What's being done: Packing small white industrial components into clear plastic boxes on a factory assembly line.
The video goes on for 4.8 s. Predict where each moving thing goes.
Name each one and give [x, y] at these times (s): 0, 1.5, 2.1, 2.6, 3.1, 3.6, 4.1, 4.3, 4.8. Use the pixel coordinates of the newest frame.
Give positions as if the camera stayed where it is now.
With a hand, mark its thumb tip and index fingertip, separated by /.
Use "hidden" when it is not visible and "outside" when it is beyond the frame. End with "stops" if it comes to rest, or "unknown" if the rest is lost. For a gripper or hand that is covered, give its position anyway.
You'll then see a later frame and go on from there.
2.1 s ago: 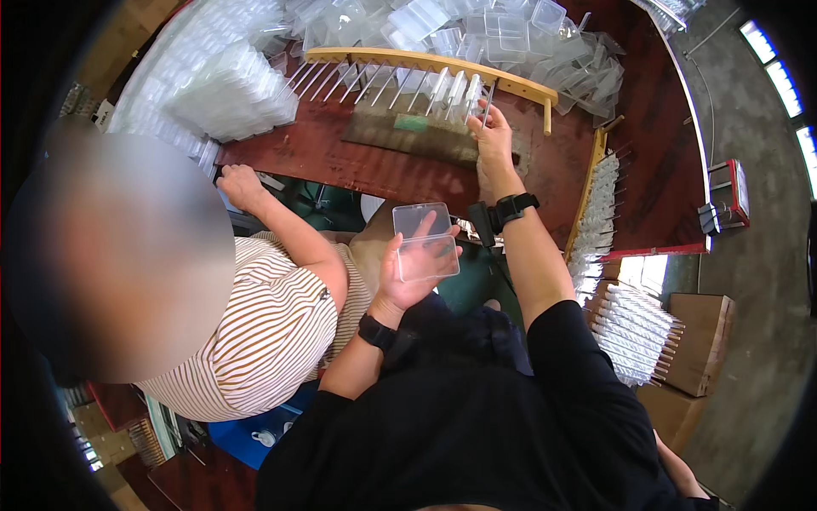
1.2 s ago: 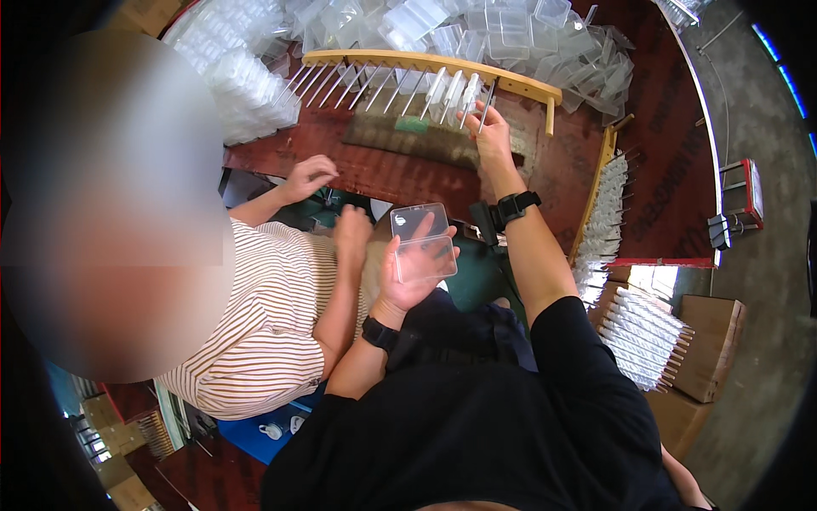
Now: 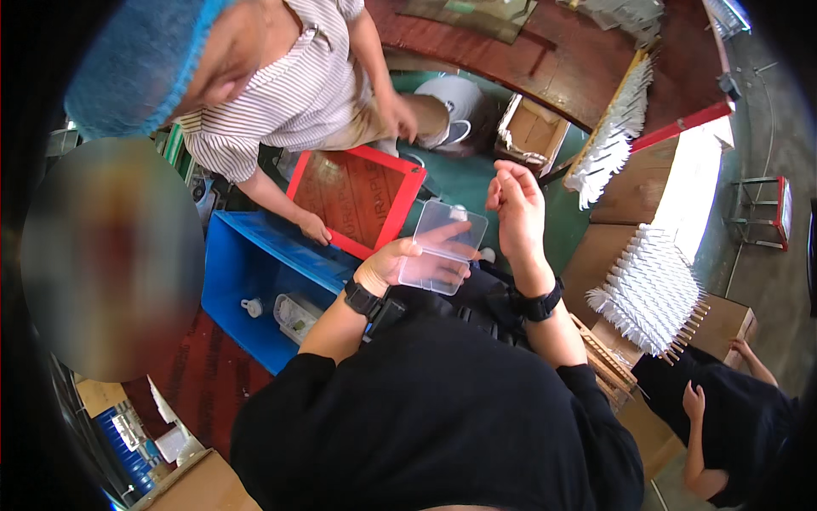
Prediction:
clear hinged plastic box: [442, 248] [532, 268] [413, 305] [275, 317] [243, 303] [240, 279] [246, 280] [251, 274] [281, 222]
left hand: [415, 246]/[470, 225] [527, 258]/[548, 245] [388, 315]/[438, 271] [249, 325]/[286, 288] [223, 315]/[233, 278] [223, 291]/[235, 256] [226, 288]/[243, 253] [229, 279]/[248, 247] [252, 224]/[284, 193]
right hand: [504, 173]/[498, 167] [615, 276]/[608, 269] [522, 277]/[514, 273] [370, 312]/[365, 307] [335, 327]/[332, 323] [337, 333]/[333, 326] [329, 337]/[325, 329] [329, 343]/[326, 332] [420, 360]/[420, 347]

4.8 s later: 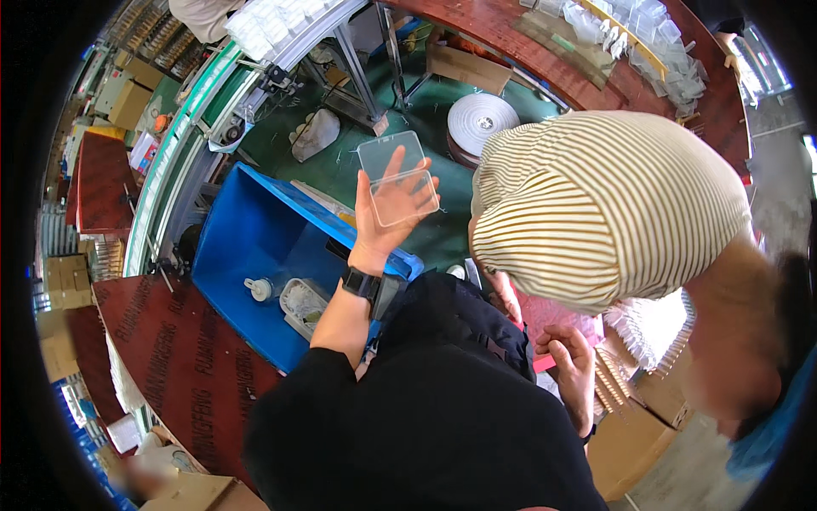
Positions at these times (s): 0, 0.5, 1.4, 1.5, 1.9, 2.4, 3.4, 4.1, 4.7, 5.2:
clear hinged plastic box: [397, 179] [420, 115] [387, 33] [392, 23] [451, 4] [518, 32] [567, 39] stops
left hand: [359, 170]/[405, 148] [391, 99]/[428, 96] [365, 18]/[399, 26] [370, 7]/[406, 15] outside/[465, 2] [509, 11]/[532, 35] [561, 20]/[579, 39] stops
right hand: [550, 343]/[546, 331] [573, 351]/[567, 342] [499, 51]/[503, 54] [518, 26]/[520, 28] [601, 64]/[603, 67] [597, 55]/[608, 59] [593, 49]/[593, 49] [603, 44]/[592, 41] stops

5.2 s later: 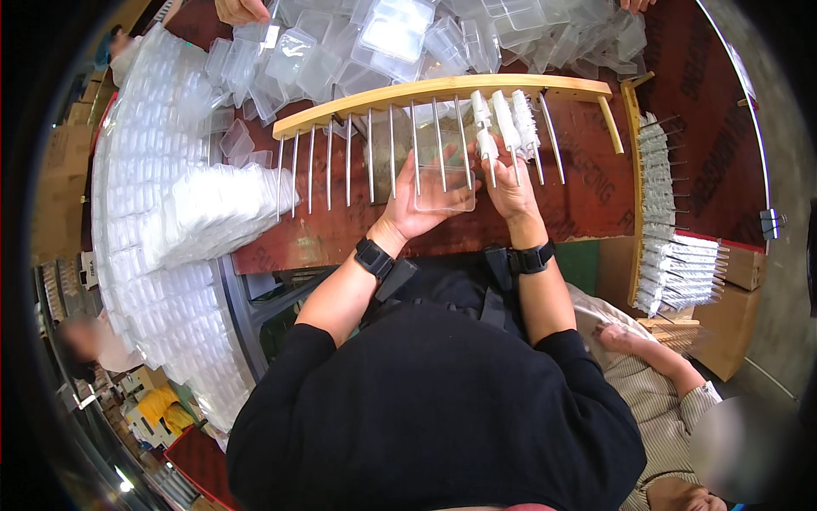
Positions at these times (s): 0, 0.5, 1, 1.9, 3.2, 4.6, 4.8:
clear hinged plastic box: [443, 176] [464, 182] [459, 184] [452, 187] [472, 207] [491, 213] [499, 214]
bunch of white floss picks: [486, 144] [491, 155] [490, 157] [489, 162] [466, 222] [490, 226] [497, 228]
left hand: [410, 148]/[458, 147] [433, 147]/[480, 147] [428, 151]/[476, 151] [416, 157]/[469, 159] [449, 175]/[494, 189] [475, 146]/[456, 114] [482, 139]/[473, 108]
right hand: [490, 162]/[476, 138] [487, 173]/[492, 143] [483, 174]/[487, 144] [484, 178]/[483, 147] [456, 237]/[471, 208] [522, 206]/[508, 206] [527, 210]/[512, 210]

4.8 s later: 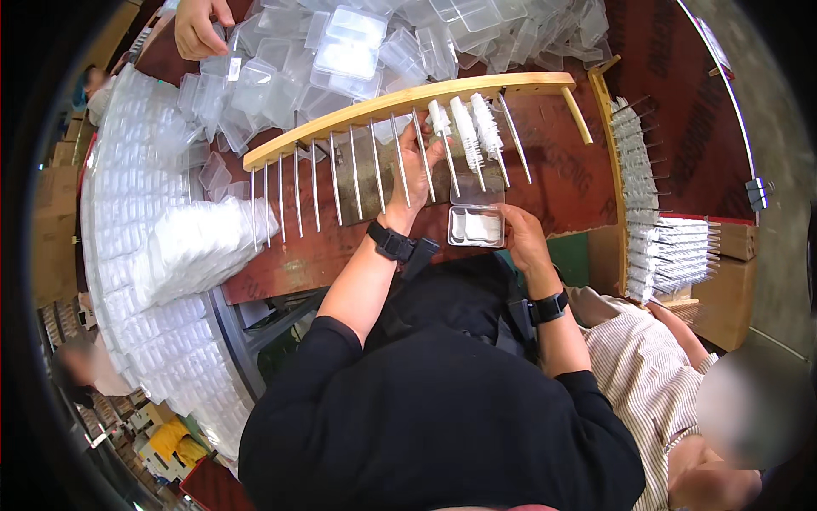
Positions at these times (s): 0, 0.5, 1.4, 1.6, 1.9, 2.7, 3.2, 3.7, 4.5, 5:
clear hinged plastic box: [476, 213] [483, 199] [483, 190] [479, 192] [470, 188] [474, 190] [473, 190] [462, 200] [458, 206] [471, 197]
bunch of white floss picks: [476, 227] [483, 210] [485, 202] [479, 205] [470, 199] [474, 201] [473, 202] [465, 215] hidden hidden
bunch of white floss picks: [440, 120] [440, 120] [447, 119] [447, 127] [443, 126] [446, 133] [449, 140] [456, 190] [463, 225] [469, 212]
left hand: [447, 139]/[436, 110] [456, 140]/[441, 107] [463, 141]/[443, 106] [458, 151]/[444, 116] [462, 149]/[438, 107] [458, 157]/[444, 131] [456, 158]/[444, 132] [462, 207]/[452, 182] [458, 239]/[463, 211] [436, 200]/[431, 175]
right hand: [504, 206]/[490, 207] [510, 188]/[498, 190] [513, 180]/[498, 183] [509, 183]/[494, 185] [500, 179]/[486, 181] [501, 182]/[488, 185] [503, 182]/[489, 184] [490, 191]/[477, 192] [483, 202]/[473, 199] [501, 193]/[489, 191]

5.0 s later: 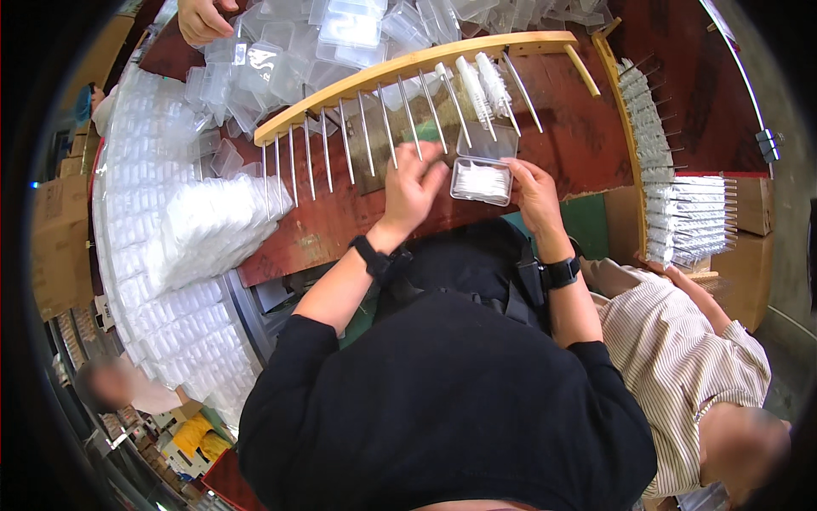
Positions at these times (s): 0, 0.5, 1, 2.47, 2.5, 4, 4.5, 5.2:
clear hinged plastic box: [483, 167] [499, 169] [490, 167] [463, 183] [463, 183] [438, 189] [422, 205] [417, 194]
small bunch of white floss picks: [442, 70] [438, 73] [446, 91] [467, 187] [468, 187] hidden hidden hidden
left hand: [447, 170]/[441, 146] [454, 88]/[449, 74] [443, 105]/[442, 98] [465, 199]/[461, 185] [464, 199]/[460, 187] [431, 197]/[433, 181] [397, 211]/[420, 184] [416, 215]/[405, 169]
right hand: [513, 161]/[500, 161] [528, 167]/[514, 166] [518, 161]/[505, 162] [490, 174]/[478, 175] [490, 176]/[478, 177] [464, 167]/[455, 154] [443, 208]/[431, 196] [440, 198]/[446, 216]

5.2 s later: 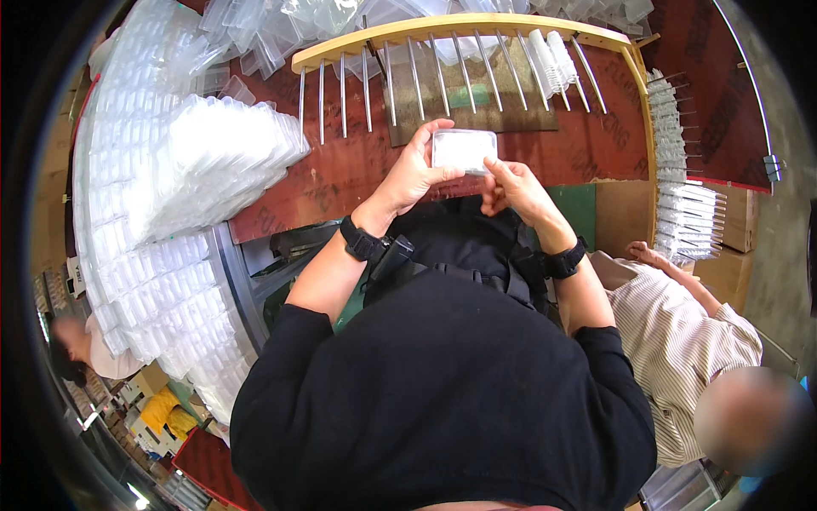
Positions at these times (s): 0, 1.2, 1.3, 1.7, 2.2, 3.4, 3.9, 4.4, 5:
clear hinged plastic box: [463, 152] [454, 169] [451, 170] [458, 175] [464, 190] [472, 182] [475, 174] [460, 177] [385, 147]
left hand: [463, 172]/[454, 125] [429, 158]/[457, 140] [431, 165]/[460, 143] [442, 197]/[441, 152] [450, 207]/[451, 170] [455, 196]/[457, 158] [457, 190]/[459, 154] [449, 200]/[450, 163] [379, 206]/[306, 118]
right hand: [486, 160]/[485, 180] [472, 202]/[469, 156] [473, 197]/[469, 155] [473, 198]/[473, 153] [473, 213]/[481, 172] [481, 204]/[492, 162] [488, 198]/[501, 157] [475, 210]/[481, 175] [406, 179]/[404, 85]

